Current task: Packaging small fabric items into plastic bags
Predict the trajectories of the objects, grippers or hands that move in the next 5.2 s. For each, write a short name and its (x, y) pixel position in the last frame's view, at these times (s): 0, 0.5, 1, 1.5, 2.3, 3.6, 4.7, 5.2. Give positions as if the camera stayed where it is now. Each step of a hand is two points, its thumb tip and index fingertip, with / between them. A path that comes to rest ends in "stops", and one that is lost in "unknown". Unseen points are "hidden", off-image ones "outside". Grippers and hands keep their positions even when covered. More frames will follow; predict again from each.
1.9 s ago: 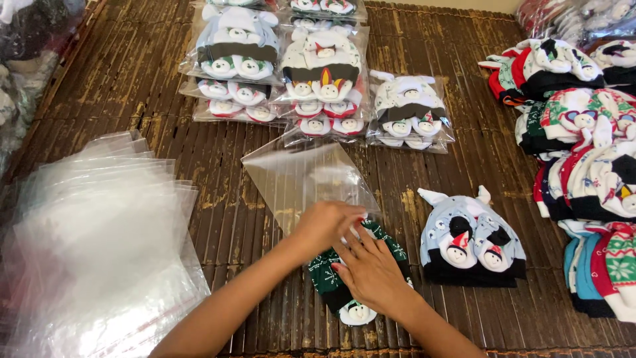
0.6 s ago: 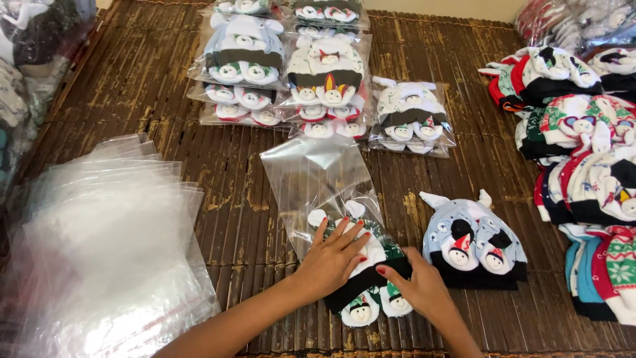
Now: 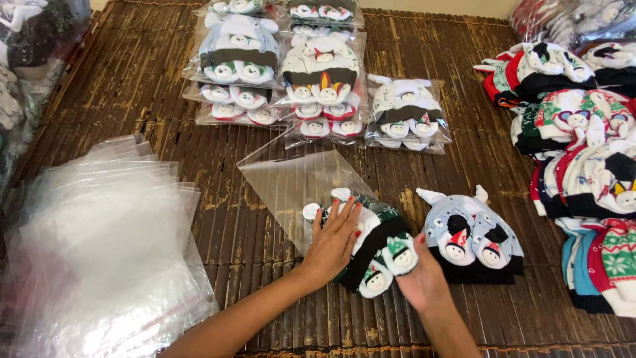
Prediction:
green and white baby hat and booties set: (364, 245) (358, 243) (344, 248) (344, 241) (347, 244) (329, 218) (328, 209) (331, 210)
clear plastic bag: (310, 197) (307, 193) (290, 207) (315, 206) (320, 211) (333, 228) stops
left hand: (355, 235)/(358, 205) (357, 231)/(358, 201) (364, 236)/(364, 204) (373, 257)/(382, 224) (368, 266)/(375, 234) (373, 282)/(390, 259) (293, 250)/(290, 262) (302, 249)/(301, 248)
right hand: (420, 235)/(393, 226) (371, 246)/(379, 224) (364, 254)/(364, 226) (372, 252)/(374, 226) (384, 272)/(378, 259) (375, 294)/(375, 265) (385, 308)/(374, 308) (397, 229)/(392, 235)

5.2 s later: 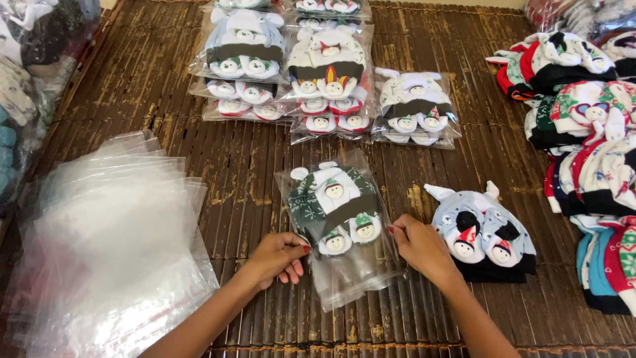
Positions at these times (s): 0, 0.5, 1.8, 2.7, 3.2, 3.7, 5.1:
clear plastic bag: (340, 229) (341, 225) (338, 226) (335, 225) (333, 226) (339, 229) (333, 202)
left hand: (306, 248)/(305, 246) (302, 235)/(302, 212) (342, 281)/(335, 280) (304, 227)/(310, 213) (300, 226)/(306, 208) (299, 255)/(296, 262) (288, 229)/(282, 214)
right hand: (402, 229)/(397, 235) (348, 332)/(345, 325) (301, 298)/(309, 248) (316, 265)/(326, 227) (345, 338)/(330, 293) (386, 244)/(387, 255) (384, 215)/(393, 210)

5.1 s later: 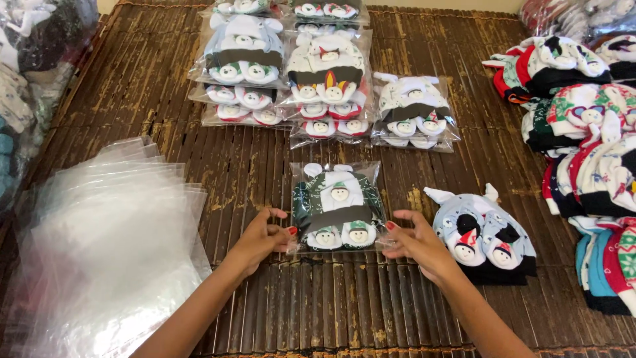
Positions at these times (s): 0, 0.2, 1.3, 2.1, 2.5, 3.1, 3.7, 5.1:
green and white baby hat and booties set: (338, 208) (339, 206) (425, 85) (420, 87) stops
clear plastic bag: (337, 208) (338, 206) (422, 88) stops
light blue baby hat with pointed ears: (481, 237) (481, 237) (481, 237) (481, 234) (488, 204) (354, 231) (347, 226) (352, 224)
light blue snowman bootie: (465, 240) (465, 240) (465, 240) (464, 237) (415, 241) (337, 247) (331, 242) (336, 239)
light blue snowman bootie: (503, 244) (503, 244) (503, 244) (504, 233) (454, 237) (373, 243) (367, 238) (410, 216)
left hand: (291, 235)/(285, 220) (299, 233)/(291, 213) (386, 113)/(393, 104) (345, 218)/(347, 216) (366, 245)/(370, 243) (338, 216)/(330, 201) (322, 215)/(311, 180) (329, 214)/(330, 210)
right hand: (388, 221)/(396, 216) (382, 227)/(388, 207) (459, 117)/(468, 101) (459, 274)/(444, 230) (498, 217)/(499, 191) (385, 211)/(380, 206) (364, 212)/(368, 206) (409, 209)/(413, 186)

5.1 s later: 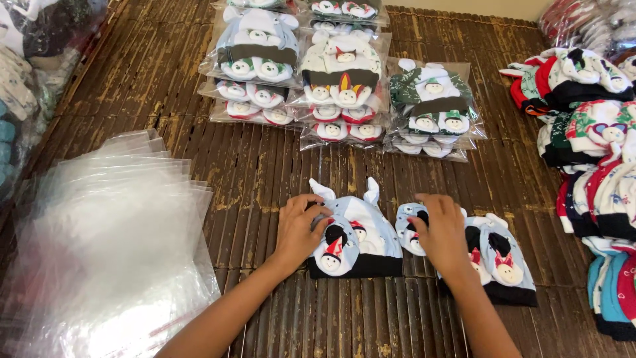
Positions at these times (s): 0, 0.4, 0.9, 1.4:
light blue snowman bootie: (335, 248) (331, 245) (372, 209) (359, 227)
left hand: (329, 221)/(330, 217) (327, 218)/(329, 214) (342, 232)/(346, 231) (336, 261)/(338, 255)
right hand: (411, 220)/(417, 196) (322, 280)/(332, 245) (399, 215)/(391, 211) (368, 255)/(359, 226)

